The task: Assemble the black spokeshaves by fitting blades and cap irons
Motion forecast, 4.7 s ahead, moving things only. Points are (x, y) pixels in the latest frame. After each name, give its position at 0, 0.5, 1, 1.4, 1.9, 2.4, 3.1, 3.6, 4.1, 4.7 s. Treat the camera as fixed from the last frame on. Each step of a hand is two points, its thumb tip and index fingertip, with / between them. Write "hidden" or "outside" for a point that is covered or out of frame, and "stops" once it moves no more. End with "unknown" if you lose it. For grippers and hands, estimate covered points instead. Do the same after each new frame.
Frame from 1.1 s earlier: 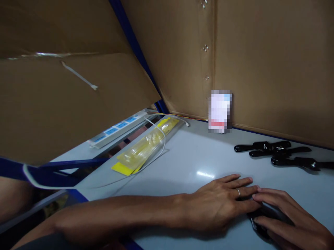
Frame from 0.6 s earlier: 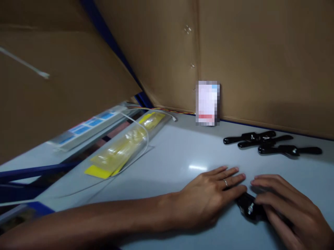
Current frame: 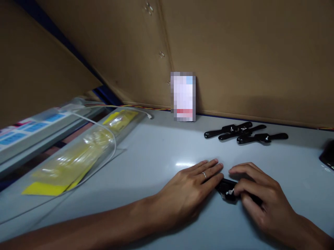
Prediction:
silver thumb screw: (230, 192) (229, 190) (229, 191) (230, 190) (228, 190) (229, 186) hidden hidden (243, 156) (243, 156)
black cap iron: (228, 192) (228, 192) (228, 192) (228, 192) (228, 192) (228, 192) (227, 189) (240, 167) (237, 171) (237, 169)
slotted steel blade: hidden hidden hidden hidden hidden (230, 191) (230, 191) (230, 191) (230, 191) (240, 181)
left hand: (198, 194)/(225, 177) (199, 192)/(225, 176) (197, 193)/(224, 177) (196, 194)/(225, 176) (197, 193)/(225, 177) (197, 194)/(225, 177) (197, 193)/(224, 176) (202, 188)/(225, 175) stops
right hand: (244, 190)/(237, 202) (242, 191)/(233, 205) (244, 186)/(232, 196) (244, 187)/(236, 203) (246, 185)/(236, 196) (241, 187)/(232, 192) (241, 193)/(231, 201) (240, 172)/(239, 176) (241, 177)/(235, 175) (250, 179)/(241, 182)

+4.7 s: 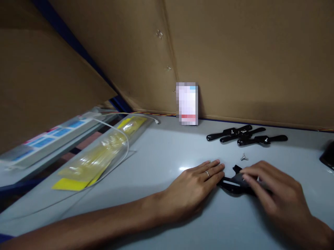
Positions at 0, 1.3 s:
black spokeshave body: (233, 187) (258, 202)
slotted steel blade: (240, 178) (247, 170)
left hand: (205, 190)/(226, 175) (219, 182)/(221, 182)
right hand: (249, 176)/(241, 179) (277, 200)/(256, 201)

